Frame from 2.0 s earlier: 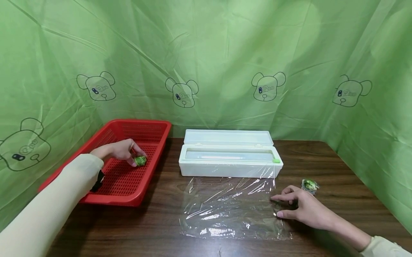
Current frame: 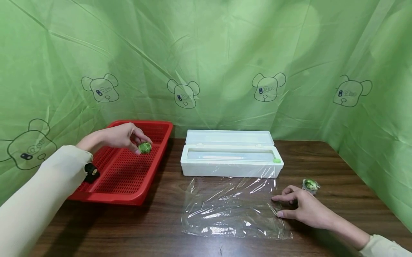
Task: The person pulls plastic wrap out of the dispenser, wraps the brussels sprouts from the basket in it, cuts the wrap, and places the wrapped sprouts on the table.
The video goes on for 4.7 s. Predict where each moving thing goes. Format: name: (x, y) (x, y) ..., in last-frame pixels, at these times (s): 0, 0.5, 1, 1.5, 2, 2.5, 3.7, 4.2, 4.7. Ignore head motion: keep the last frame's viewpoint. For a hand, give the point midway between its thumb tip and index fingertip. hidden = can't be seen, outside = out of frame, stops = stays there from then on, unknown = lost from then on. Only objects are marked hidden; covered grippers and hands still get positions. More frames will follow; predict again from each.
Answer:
green brussels sprout: (145, 148) (152, 143) (171, 148) (190, 162) (213, 182) (231, 206) (233, 212) stops
left hand: (143, 150) (149, 145) (169, 149) (189, 165) (212, 187) (230, 209) (233, 214) (205, 220) (181, 240)
right hand: (274, 210) (274, 210) (274, 210) (274, 209) (274, 209) (274, 208) (276, 208) (284, 225) (284, 242)

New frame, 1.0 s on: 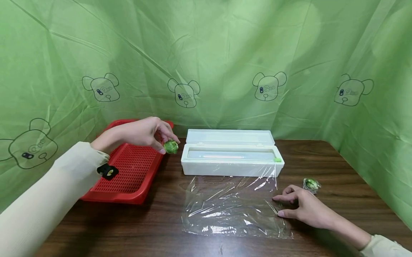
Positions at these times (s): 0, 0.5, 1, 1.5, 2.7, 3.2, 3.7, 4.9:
green brussels sprout: (171, 147) (191, 161) (213, 182) (231, 205) (233, 211) stops
clear plastic wrap sheet: (234, 207) (234, 207) (234, 207) (234, 207) (234, 207) (234, 207) (234, 207) (237, 194)
left hand: (169, 148) (190, 164) (212, 186) (231, 209) (234, 214) (205, 220) (182, 240) (183, 216)
right hand: (275, 209) (274, 208) (274, 208) (274, 208) (276, 207) (284, 224) (285, 241) (286, 218)

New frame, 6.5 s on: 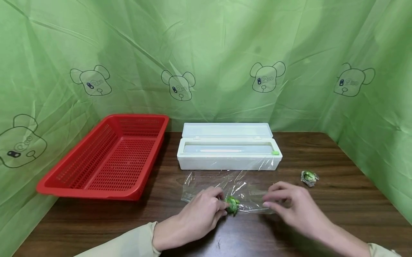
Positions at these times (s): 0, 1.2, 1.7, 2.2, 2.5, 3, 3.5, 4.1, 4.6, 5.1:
green brussels sprout: (232, 205) (229, 200) (228, 197) (228, 196) (229, 194) (228, 193) (228, 190) (229, 186) (228, 184) (227, 181)
clear plastic wrap sheet: (232, 193) (230, 188) (229, 187) (229, 186) (229, 185) (230, 183) (228, 182) (229, 179) (229, 178) (227, 176)
left hand: (228, 212) (227, 200) (227, 199) (229, 197) (227, 194) (227, 190) (226, 192) (226, 188) (226, 184) (224, 181)
right hand: (263, 206) (232, 202) (231, 199) (231, 197) (231, 194) (229, 195) (228, 192) (230, 186) (230, 186) (230, 182)

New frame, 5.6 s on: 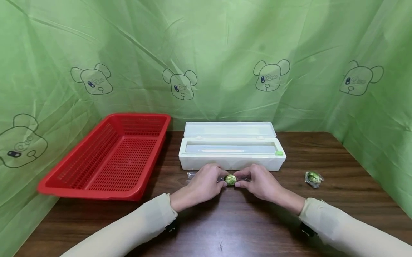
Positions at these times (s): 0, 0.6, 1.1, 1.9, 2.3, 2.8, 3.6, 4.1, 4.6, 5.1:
clear plastic wrap sheet: (231, 176) (231, 175) (231, 175) (232, 176) (238, 180) stops
left hand: (227, 181) (228, 178) (227, 179) (227, 179) (232, 174) (258, 164) (272, 154) (284, 153) stops
right hand: (233, 183) (233, 182) (233, 182) (234, 182) (249, 175) (280, 158) (283, 152) (280, 154) stops

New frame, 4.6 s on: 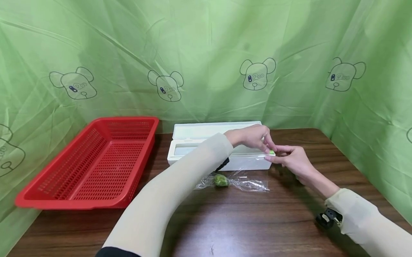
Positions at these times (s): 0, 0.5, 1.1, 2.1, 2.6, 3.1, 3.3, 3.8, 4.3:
green slide cutter tab: (272, 152) (271, 152) (266, 152) (245, 153) (234, 153) (225, 154) (222, 153) (210, 154) (202, 154)
left hand: (273, 153) (273, 153) (267, 153) (246, 154) (234, 154) (225, 155) (222, 155) (210, 155) (201, 156)

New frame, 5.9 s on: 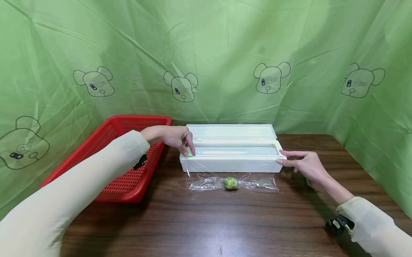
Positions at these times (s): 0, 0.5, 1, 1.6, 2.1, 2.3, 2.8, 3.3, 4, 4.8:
left hand: (189, 157) (185, 157) (183, 157) (196, 156) (191, 159) (192, 160) (190, 163) (190, 168) (191, 169) (193, 175)
right hand: (280, 157) (280, 158) (281, 158) (281, 158) (278, 159) (277, 160) (278, 163) (279, 166) (280, 170) (279, 175)

